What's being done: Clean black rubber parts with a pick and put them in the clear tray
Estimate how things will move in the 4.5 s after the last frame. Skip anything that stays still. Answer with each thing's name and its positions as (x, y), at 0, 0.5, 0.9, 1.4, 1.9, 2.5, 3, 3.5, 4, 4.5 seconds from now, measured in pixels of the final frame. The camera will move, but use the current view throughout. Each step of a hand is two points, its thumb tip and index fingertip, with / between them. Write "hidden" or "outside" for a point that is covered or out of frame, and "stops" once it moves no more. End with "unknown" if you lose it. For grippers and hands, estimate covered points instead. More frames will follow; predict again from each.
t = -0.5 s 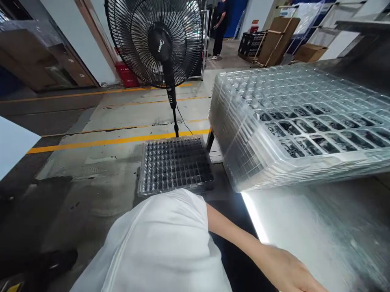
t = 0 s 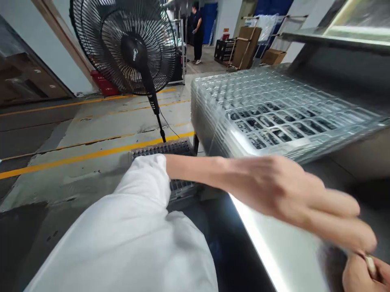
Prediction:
thin pick with pale handle: hidden (360, 255) (354, 252) (352, 250) (348, 249) (346, 248) (343, 246) (375, 264) outside outside
left hand: (331, 216)/(325, 216) (293, 94)/(297, 92) (291, 102)/(293, 102) (289, 97)/(296, 99) (279, 95)/(297, 98) (291, 100)/(306, 104) (298, 94)/(305, 101) outside unknown

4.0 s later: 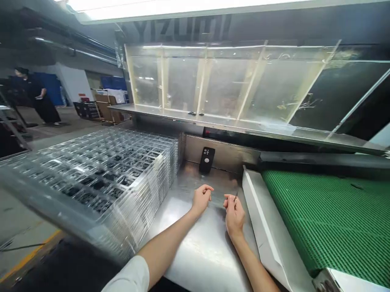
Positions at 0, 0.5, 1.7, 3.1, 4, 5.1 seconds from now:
thin pick with pale handle: (235, 199) (227, 190) (220, 191) stops
right hand: (231, 196)/(225, 197) (221, 189)/(219, 194) (215, 190)/(214, 198) stops

